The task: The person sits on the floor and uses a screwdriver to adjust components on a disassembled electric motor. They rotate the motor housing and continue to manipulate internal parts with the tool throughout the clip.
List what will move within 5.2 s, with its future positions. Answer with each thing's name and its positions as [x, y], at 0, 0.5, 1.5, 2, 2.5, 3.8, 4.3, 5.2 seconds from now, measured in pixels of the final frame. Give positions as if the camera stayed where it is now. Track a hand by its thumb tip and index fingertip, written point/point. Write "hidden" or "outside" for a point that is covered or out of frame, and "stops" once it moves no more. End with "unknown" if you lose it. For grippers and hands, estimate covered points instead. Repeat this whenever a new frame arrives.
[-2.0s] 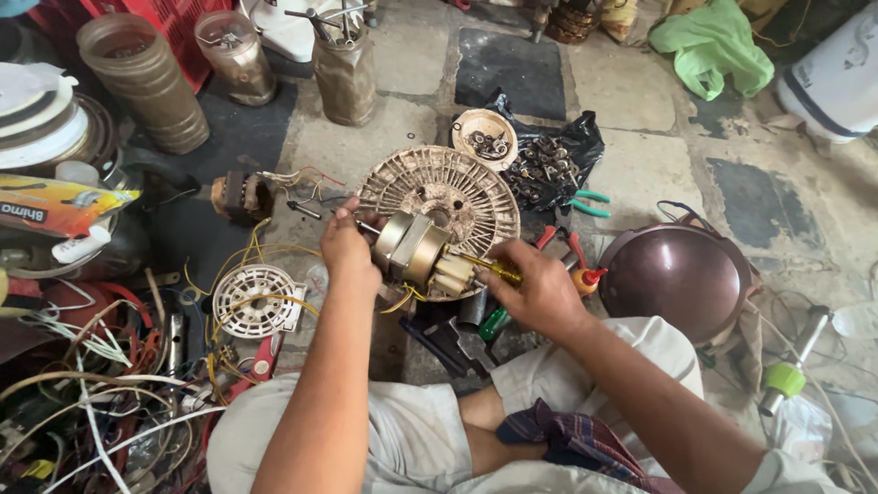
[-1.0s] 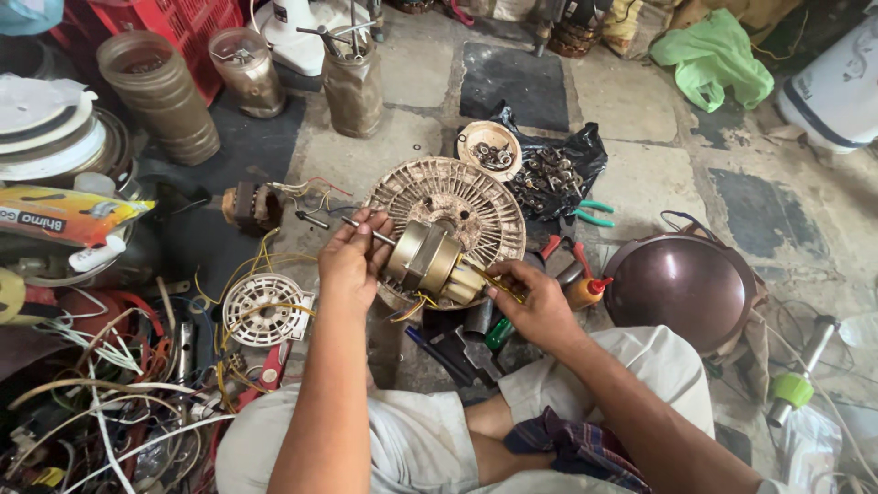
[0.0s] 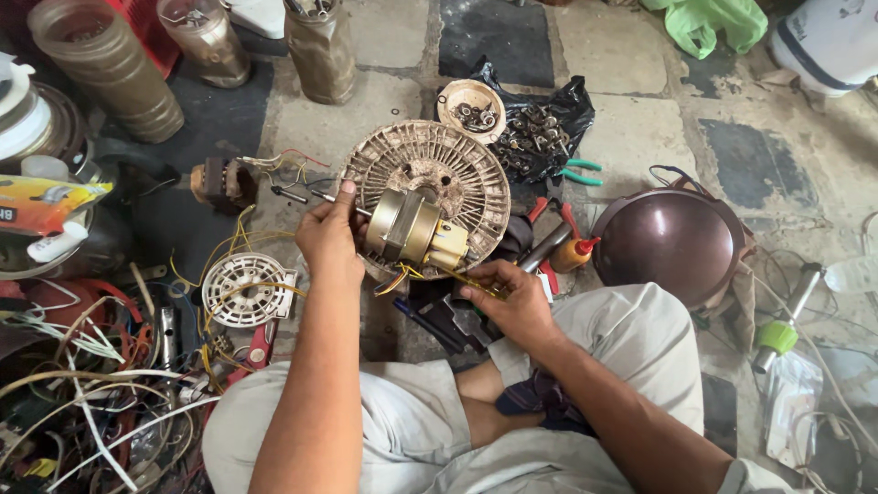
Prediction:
left hand: [348, 187]/[340, 203] [346, 198]/[349, 193] [349, 190]/[344, 209] [350, 191]/[344, 209] [346, 200]/[350, 191] [353, 192]/[357, 182] [350, 191]/[355, 196] [351, 189]/[357, 194]

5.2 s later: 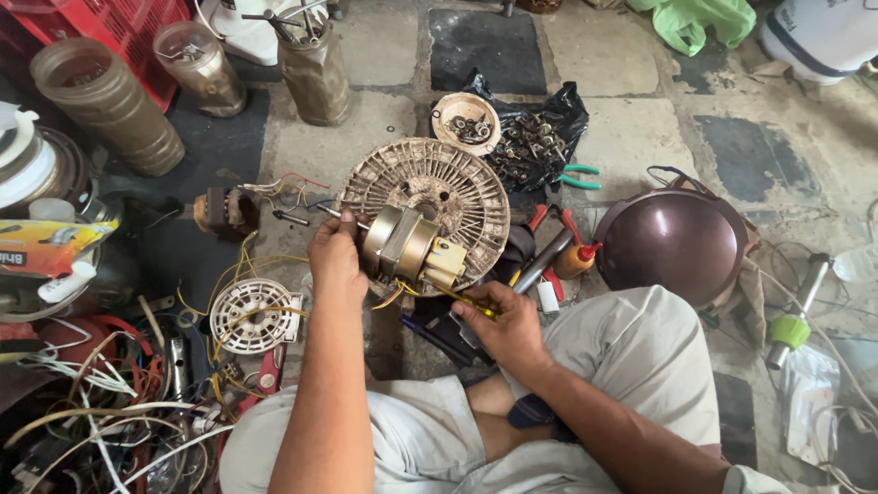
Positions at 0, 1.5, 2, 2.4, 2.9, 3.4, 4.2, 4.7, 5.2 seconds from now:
yellow-handled screwdriver: [464, 299] [464, 300] [457, 293] [464, 296] [456, 292] [458, 295] [475, 300] [481, 258] [469, 267]
right hand: [459, 309]/[470, 301] [459, 309]/[459, 291] [465, 301]/[460, 292] [457, 305]/[460, 288] [468, 294]/[464, 290] [469, 296]/[465, 292] [478, 306]/[480, 294] [451, 276]/[459, 258] [454, 293]/[435, 269]

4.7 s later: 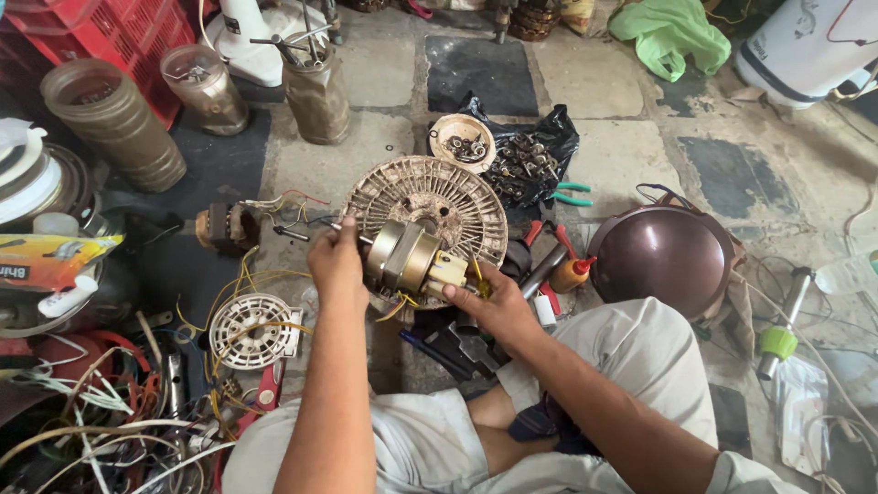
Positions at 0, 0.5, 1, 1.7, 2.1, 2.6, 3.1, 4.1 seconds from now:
yellow-handled screwdriver: [479, 274] [468, 282] [471, 301] [459, 292] [458, 292] [470, 279] [483, 260] [484, 266]
left hand: [346, 220]/[351, 238] [332, 235]/[350, 229] [330, 234]/[347, 230] [331, 234]/[350, 232] [332, 232]/[351, 232] [346, 229]/[359, 223] [352, 223]/[351, 238] [346, 233]/[351, 240]
right hand: [450, 292]/[457, 275] [454, 309]/[436, 285] [477, 311]/[467, 289] [464, 295]/[457, 287] [470, 293]/[467, 292] [481, 283]/[475, 281] [482, 271]/[482, 256] [480, 277]/[479, 262]

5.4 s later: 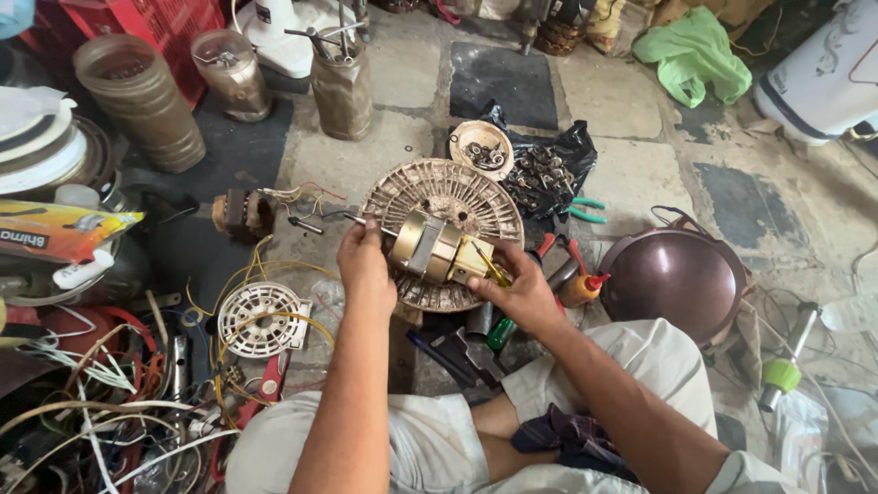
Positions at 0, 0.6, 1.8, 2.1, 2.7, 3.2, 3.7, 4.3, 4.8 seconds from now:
yellow-handled screwdriver: [490, 265] [485, 270] [500, 284] [498, 284] [498, 283] [491, 280] [485, 276] stops
left hand: [371, 220]/[376, 221] [364, 217]/[367, 226] [358, 222]/[365, 214] [363, 211]/[361, 224] [362, 217]/[371, 213] [363, 216]/[372, 212] [364, 208]/[362, 225] [362, 218]/[369, 218] [343, 205]/[359, 225]
right hand: [472, 283]/[485, 243] [474, 275]/[466, 293] [493, 291]/[490, 267] [493, 292]/[489, 269] [493, 291]/[490, 270] [492, 290]/[487, 271] [494, 280]/[490, 269] [494, 279]/[488, 272] [490, 285]/[490, 273]

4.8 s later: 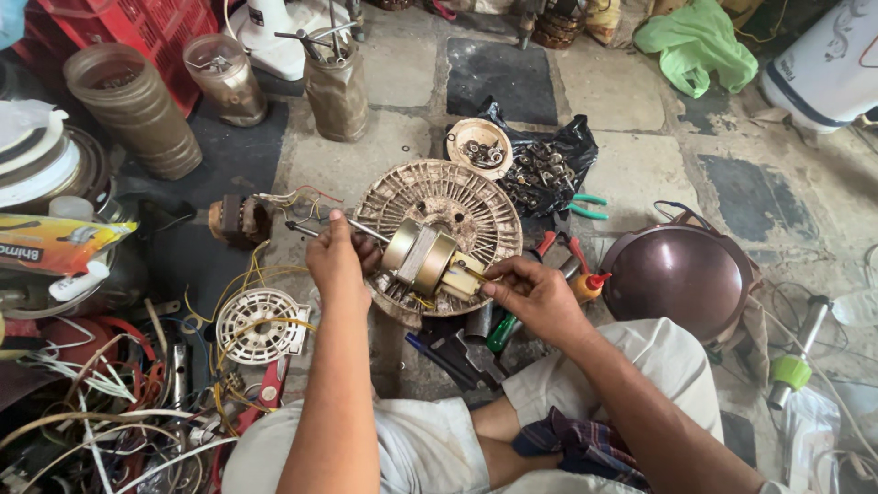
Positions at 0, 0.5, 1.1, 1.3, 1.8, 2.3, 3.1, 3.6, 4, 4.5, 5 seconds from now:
brass-colored electric fan motor: [420, 257] [421, 257] [421, 258] [421, 257] [421, 262] [420, 261] [257, 369] [136, 448] [402, 273] [417, 264] [417, 263]
yellow-handled screwdriver: [484, 279] [484, 280] [496, 285] [490, 282] [500, 280] [502, 296] [302, 428] [418, 370] [485, 336] [482, 322] [471, 319]
left hand: [338, 212]/[355, 231] [369, 221]/[367, 226] [361, 228]/[372, 218] [364, 222]/[370, 223] [363, 217]/[365, 231] [358, 230]/[366, 223] unknown
right hand: [488, 290]/[489, 277] [495, 283]/[492, 277] [489, 296]/[491, 279] [491, 293]/[491, 277] [509, 287]/[503, 281] [509, 309]/[506, 297] [309, 436]/[302, 424] [318, 486]/[314, 456] [480, 348]/[487, 332] [477, 329]/[482, 316] [475, 329]/[474, 320]

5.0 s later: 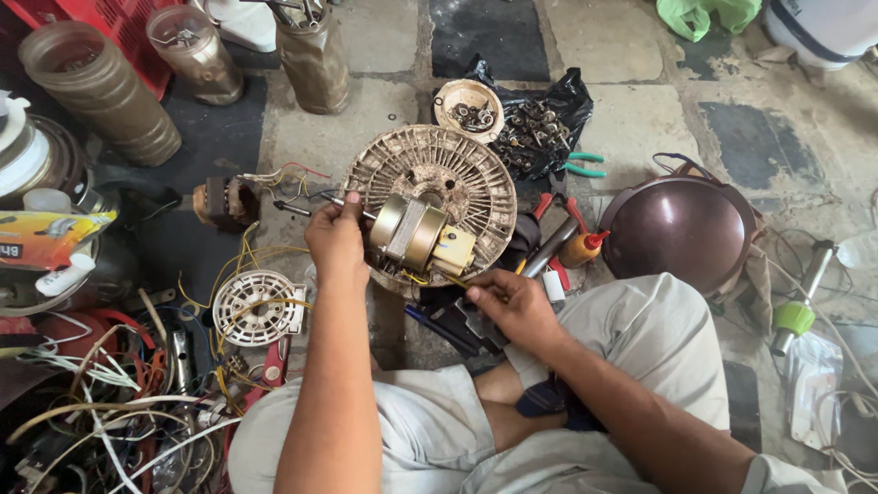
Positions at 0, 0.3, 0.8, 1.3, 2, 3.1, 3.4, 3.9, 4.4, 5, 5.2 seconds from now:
yellow-handled screwdriver: [466, 285] [464, 283] [458, 284] [458, 281] [471, 286] [499, 259] [494, 276] [469, 295] [468, 292] [467, 293] [460, 289]
right hand: [471, 295]/[470, 286] [474, 284]/[476, 295] [469, 291]/[474, 296] [463, 289]/[472, 288] [469, 294]/[471, 279] [508, 270]/[504, 255] [490, 291]/[491, 269] [467, 307]/[467, 286] [463, 303]/[463, 279] [462, 303]/[462, 282] [466, 291]/[460, 281]

